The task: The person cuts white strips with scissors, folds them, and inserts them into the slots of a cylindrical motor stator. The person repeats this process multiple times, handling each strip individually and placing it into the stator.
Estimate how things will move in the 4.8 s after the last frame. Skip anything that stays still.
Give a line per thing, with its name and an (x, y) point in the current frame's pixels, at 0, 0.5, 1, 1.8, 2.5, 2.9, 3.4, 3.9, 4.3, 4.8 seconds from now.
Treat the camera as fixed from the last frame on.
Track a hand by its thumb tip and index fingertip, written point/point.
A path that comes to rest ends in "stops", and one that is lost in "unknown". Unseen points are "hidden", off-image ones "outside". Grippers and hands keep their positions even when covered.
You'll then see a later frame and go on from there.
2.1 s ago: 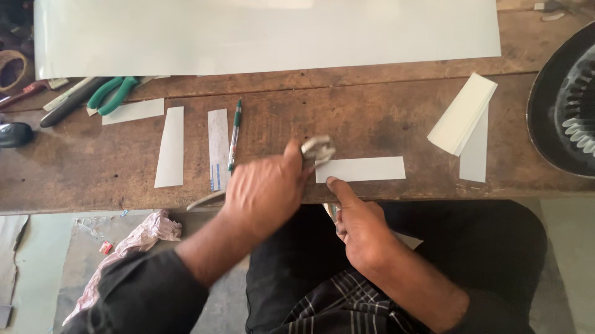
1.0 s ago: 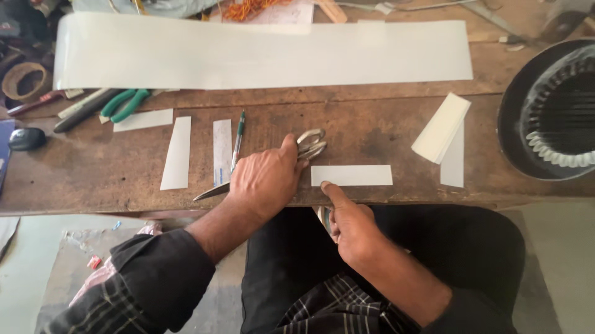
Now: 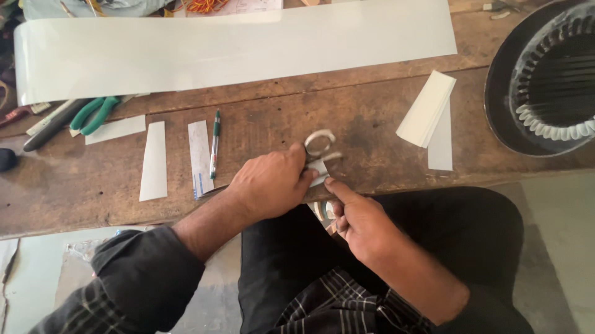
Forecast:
large metal scissors: (277, 173) (268, 152) (266, 156) (255, 112) stops
white insulation strip: (307, 178) (301, 168) (302, 172) (298, 177) (348, 201) (399, 188) (509, 99) (517, 94) (516, 98) hidden
cylindrical motor stator: (549, 79) (549, 79) (549, 79) (549, 79) (549, 79) (549, 79) (549, 79) (549, 79) outside outside
left hand: (314, 173)/(296, 168) (306, 148)/(287, 140) (303, 149)/(284, 141) (294, 154)/(285, 130) (358, 211)/(361, 190) (407, 209)/(416, 175) (512, 112)/(514, 89) (520, 102)/(519, 85) (516, 104)/(517, 92) (509, 108)/(517, 99)
right hand: (331, 184)/(335, 192) (323, 171)/(328, 182) (323, 175)/(327, 186) (321, 180)/(319, 193) (369, 205)/(365, 205) (420, 193)/(416, 191) (546, 234)/(529, 232) outside outside outside

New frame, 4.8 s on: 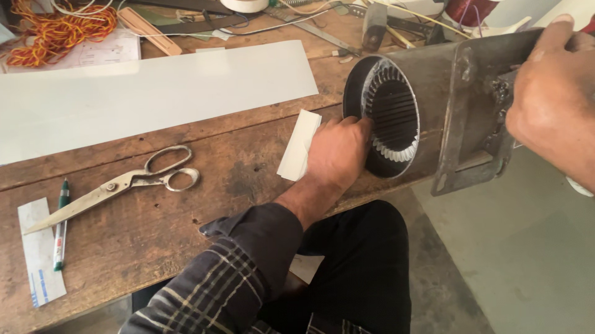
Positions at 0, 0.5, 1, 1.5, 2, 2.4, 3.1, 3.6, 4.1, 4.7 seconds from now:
cylindrical motor stator: (448, 107) (446, 109) (449, 106) (446, 105) (444, 107) (444, 105) (445, 106) (445, 104) (441, 110) (430, 106)
left hand: (362, 140)/(366, 132) (351, 142)/(360, 127) (360, 136)/(361, 123) (363, 140)/(357, 126) (359, 144)/(351, 127) (357, 138)/(353, 132) (354, 135)/(357, 133) (338, 145)/(336, 140) (418, 165)/(367, 117) (416, 133)/(392, 123)
right hand: (568, 85)/(562, 71) (559, 117)/(564, 110) (542, 77)/(551, 85) (549, 104)/(549, 93) (541, 102)/(546, 92) (535, 97)/(541, 89) (522, 108)/(530, 102) (515, 107)/(525, 103) (518, 44)/(513, 57) (533, 37)/(510, 39)

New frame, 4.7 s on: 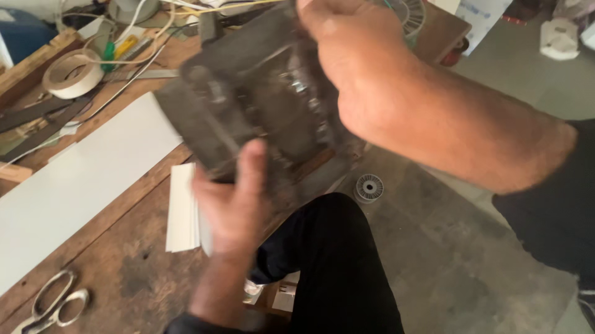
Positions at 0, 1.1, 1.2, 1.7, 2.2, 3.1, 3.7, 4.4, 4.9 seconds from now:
cylindrical motor stator: (265, 109) (222, 110) (225, 110) (234, 114) (295, 104) stops
white insulation strip: hidden hidden hidden hidden hidden (158, 231) (161, 307) (171, 308) outside
white insulation strip: hidden hidden hidden hidden hidden (172, 219) (162, 237) stops
left hand: (256, 150)/(243, 144) (146, 156)/(136, 122) (143, 158)/(133, 125) (187, 157)/(170, 137) (269, 145)/(257, 133) (198, 284)/(167, 253) outside outside outside/(127, 333)
right hand: outside/(292, 3) (305, 118)/(301, 114) (304, 115)/(302, 113) (331, 102)/(323, 105) (364, 5)/(356, 15) outside (253, 263)/(259, 272) outside/(151, 333) (120, 324)/outside

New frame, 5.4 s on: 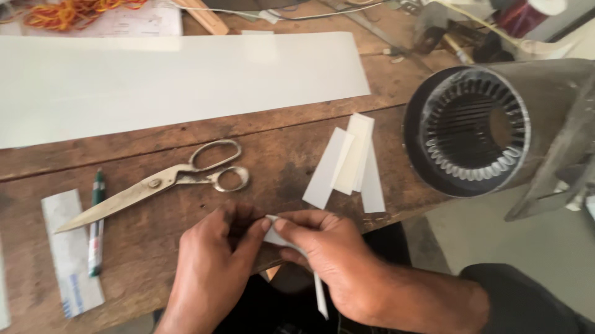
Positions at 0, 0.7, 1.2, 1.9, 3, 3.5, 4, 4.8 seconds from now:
white insulation strip: (305, 252) (321, 275) (322, 278) (329, 277) (334, 277) (336, 276) stops
left hand: (261, 224)/(253, 214) (283, 243)/(280, 245) (288, 245)/(281, 242) (285, 259)/(283, 254) (289, 254)/(281, 252) (289, 256)/(282, 254) (289, 254)/(281, 248) (291, 260)/(291, 256)
right hand: (284, 224)/(275, 228) (297, 247)/(287, 248) (301, 250)/(290, 250) (302, 260)/(293, 261) (306, 254)/(297, 251) (305, 259)/(297, 257) (305, 255)/(297, 253) (308, 253)/(297, 252)

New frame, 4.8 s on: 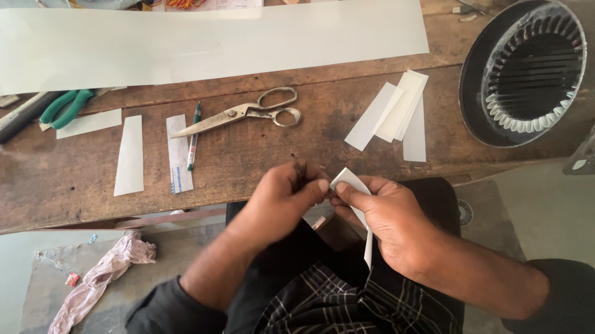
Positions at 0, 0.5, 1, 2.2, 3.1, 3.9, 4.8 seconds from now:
white insulation strip: (366, 209) (360, 214) (356, 218) (340, 164) (364, 207) (362, 213) (366, 210)
left hand: (325, 187)/(326, 187) (330, 180)/(321, 179) (329, 184)/(326, 188) (292, 172)/(293, 171) (329, 177)/(327, 175) (328, 184)/(323, 181) (327, 182)/(321, 182)
right hand: (342, 186)/(332, 187) (336, 194)/(325, 194) (332, 201)/(322, 203) (366, 142)/(361, 141) (344, 179)/(336, 181) (340, 187)/(333, 188) (338, 191)/(330, 190)

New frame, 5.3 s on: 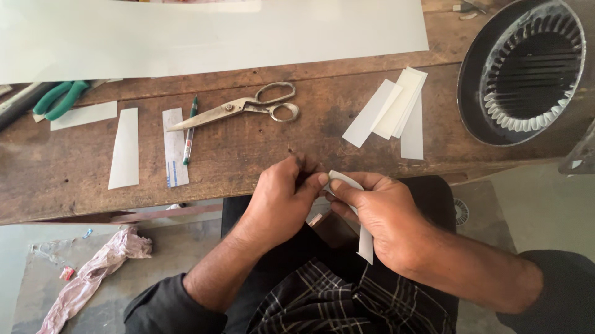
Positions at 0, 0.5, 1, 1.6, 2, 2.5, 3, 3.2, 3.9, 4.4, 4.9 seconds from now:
large metal scissors: (236, 107) (236, 107) (236, 107) (236, 107) (236, 107) (236, 107) (236, 107) (236, 107) (249, 146) (269, 168) (272, 166)
white insulation strip: (362, 206) (361, 203) (359, 201) (362, 201) (331, 168) (317, 171) (284, 225) (293, 202) (285, 181) (303, 173) (310, 168)
left hand: (321, 177)/(313, 175) (321, 173)/(315, 171) (320, 169)/(314, 166) (319, 176)/(312, 172) (283, 157)/(275, 156) (292, 157)/(304, 154) (307, 175)/(296, 178) (266, 121)/(250, 95) (279, 144)/(266, 148) (302, 161)/(286, 155) (314, 157)/(293, 143)
right hand: (337, 182)/(328, 181) (338, 178)/(330, 177) (338, 175)/(329, 175) (341, 175)/(333, 174) (354, 176)/(348, 180) (350, 179)/(340, 188) (321, 191)/(314, 197) (333, 185)/(325, 192) (323, 165)/(314, 182) (324, 169)/(316, 182) (324, 171)/(313, 180)

